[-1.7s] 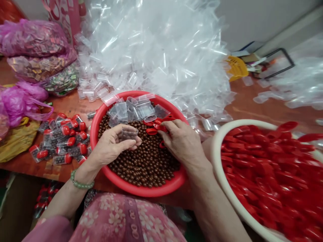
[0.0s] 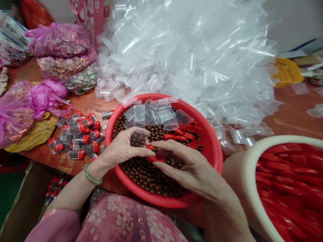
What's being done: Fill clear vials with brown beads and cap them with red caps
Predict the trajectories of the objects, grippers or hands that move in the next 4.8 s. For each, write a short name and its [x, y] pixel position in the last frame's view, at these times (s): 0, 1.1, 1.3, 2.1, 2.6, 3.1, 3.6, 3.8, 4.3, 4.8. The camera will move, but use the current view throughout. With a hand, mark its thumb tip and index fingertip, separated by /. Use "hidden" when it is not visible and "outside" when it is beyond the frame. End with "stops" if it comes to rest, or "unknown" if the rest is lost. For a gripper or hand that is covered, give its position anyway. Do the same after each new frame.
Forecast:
clear plastic vial: [138, 139] [140, 137] [147, 137] [151, 139] [153, 145] [151, 146] [150, 146] [148, 146] [150, 146] [145, 140]
red flip cap: [154, 154] [173, 140] [177, 137] [179, 135] [161, 130] [156, 132] [159, 132] [159, 132] [155, 131] [154, 129]
left hand: [158, 155]/[150, 135] [149, 139]/[155, 134] [160, 150]/[165, 139] [163, 150]/[164, 138] [160, 160]/[167, 147] [159, 158]/[163, 149] [156, 153]/[163, 146] [146, 129]/[162, 147] [157, 150]/[162, 145] [154, 147]/[154, 144]
right hand: [156, 161]/[149, 146] [172, 145]/[179, 141] [176, 141]/[183, 138] [178, 140]/[183, 133] [160, 132]/[162, 127] [154, 132]/[156, 130] [157, 131]/[159, 128] [157, 133]/[158, 130] [153, 130]/[156, 129] [153, 128]/[156, 127]

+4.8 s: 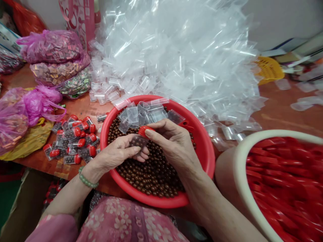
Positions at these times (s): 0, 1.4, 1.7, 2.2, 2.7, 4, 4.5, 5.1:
clear plastic vial: [138, 143] [134, 142] [131, 144] [129, 145] [129, 151] hidden hidden hidden
red flip cap: [146, 132] [139, 137] [135, 138] [131, 138] [129, 140] hidden hidden hidden
clear plastic vial: hidden hidden hidden hidden hidden [129, 117] [127, 113] [150, 145]
left hand: [146, 149]/[147, 147] [145, 144]/[143, 149] [146, 148]/[142, 150] [143, 146]/[140, 148] [140, 147]/[139, 150] unknown
right hand: [145, 131]/[148, 129] [127, 159]/[133, 132] [128, 153]/[131, 132] [126, 153]/[128, 131] [126, 155]/[125, 133] [135, 119]/[128, 111] [132, 117]/[126, 106] [152, 150]/[148, 144]

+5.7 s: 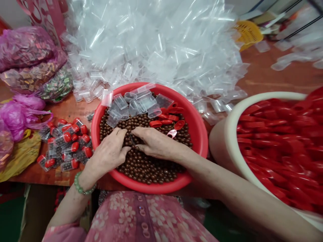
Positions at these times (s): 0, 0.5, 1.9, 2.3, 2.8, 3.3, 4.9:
clear plastic vial: [132, 140] [131, 138] [132, 140] [121, 137] [121, 138] [121, 137] [119, 141]
red flip cap: hidden hidden [157, 133] [143, 121] [136, 123] [123, 128] [133, 132]
left hand: [127, 146]/[129, 138] [139, 145]/[137, 127] [141, 149]/[141, 143] [134, 145]/[132, 136] [133, 143]/[131, 134] [134, 144]/[135, 134] [121, 128]/[125, 142]
right hand: [137, 145]/[131, 141] [135, 144]/[129, 141] [159, 140]/[152, 135] [145, 130]/[137, 118] [142, 128]/[133, 117] [132, 132]/[125, 127] [129, 138]/[135, 125]

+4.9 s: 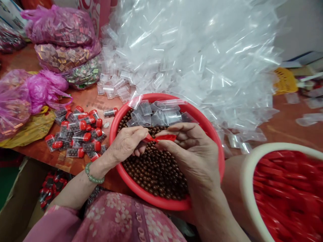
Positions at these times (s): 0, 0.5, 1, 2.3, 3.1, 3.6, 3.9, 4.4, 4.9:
clear plastic vial: [141, 142] [141, 144] [142, 150] hidden hidden hidden hidden hidden hidden
red flip cap: [160, 138] [147, 134] [146, 139] hidden hidden hidden hidden hidden hidden
clear plastic vial: hidden hidden hidden [135, 113] [156, 149] [162, 154] [158, 152] [151, 149] [156, 161]
left hand: [148, 130]/[147, 145] [141, 121]/[151, 149] [148, 124]/[152, 151] [124, 159]/[128, 154] unknown
right hand: [156, 142]/[166, 131] [130, 153]/[145, 120] [135, 148]/[141, 135] [134, 119]/[136, 115] [158, 150]/[151, 148] [161, 156]/[158, 154] [149, 155]/[143, 154] [148, 163]/[142, 146] [163, 178]/[148, 156]

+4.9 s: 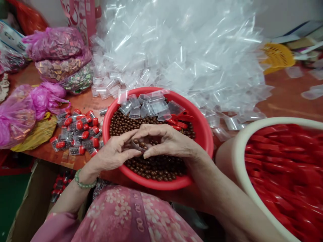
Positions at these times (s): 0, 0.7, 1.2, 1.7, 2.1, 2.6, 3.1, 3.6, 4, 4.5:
clear plastic vial: [139, 145] [138, 132] [139, 135] [137, 136] [140, 134] [137, 133] [135, 129] [138, 130] [133, 129] [130, 126]
left hand: [142, 152]/[147, 130] [141, 139]/[143, 124] [146, 141]/[149, 132] [148, 142]/[149, 135] [148, 141]/[148, 136] [147, 139]/[144, 131] [147, 137]/[143, 130] [148, 134]/[146, 128] [144, 132]/[143, 126] [138, 136]/[139, 121]
right hand: [143, 156]/[133, 142] [145, 147]/[135, 120] [144, 144]/[135, 130] [141, 144]/[139, 132] [140, 145]/[139, 129] [140, 144]/[137, 127] [152, 134]/[149, 115] [180, 123]/[177, 122] [171, 117]/[170, 114] [166, 131]/[161, 127]

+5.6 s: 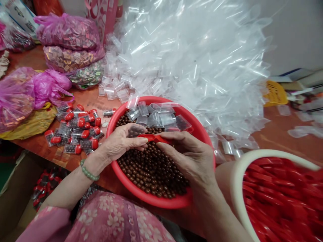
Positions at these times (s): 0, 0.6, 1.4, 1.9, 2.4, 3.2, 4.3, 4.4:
clear plastic vial: [136, 130] [137, 135] [139, 136] [142, 138] [138, 134] [137, 137] hidden hidden
red flip cap: [153, 138] [153, 147] [150, 128] [147, 127] [142, 127] [141, 131] hidden hidden
left hand: [153, 140]/[145, 132] [158, 146]/[148, 142] [153, 144]/[153, 140] [151, 146]/[151, 145] [148, 139]/[147, 140] [147, 139]/[147, 142] [96, 109]/[96, 113] [102, 113]/[101, 114]
right hand: [158, 143]/[161, 137] [153, 157]/[152, 136] [147, 130]/[154, 126] [144, 128]/[148, 128] [131, 146]/[139, 123] [132, 144]/[137, 124] [143, 141]/[141, 133] [142, 141]/[140, 134]

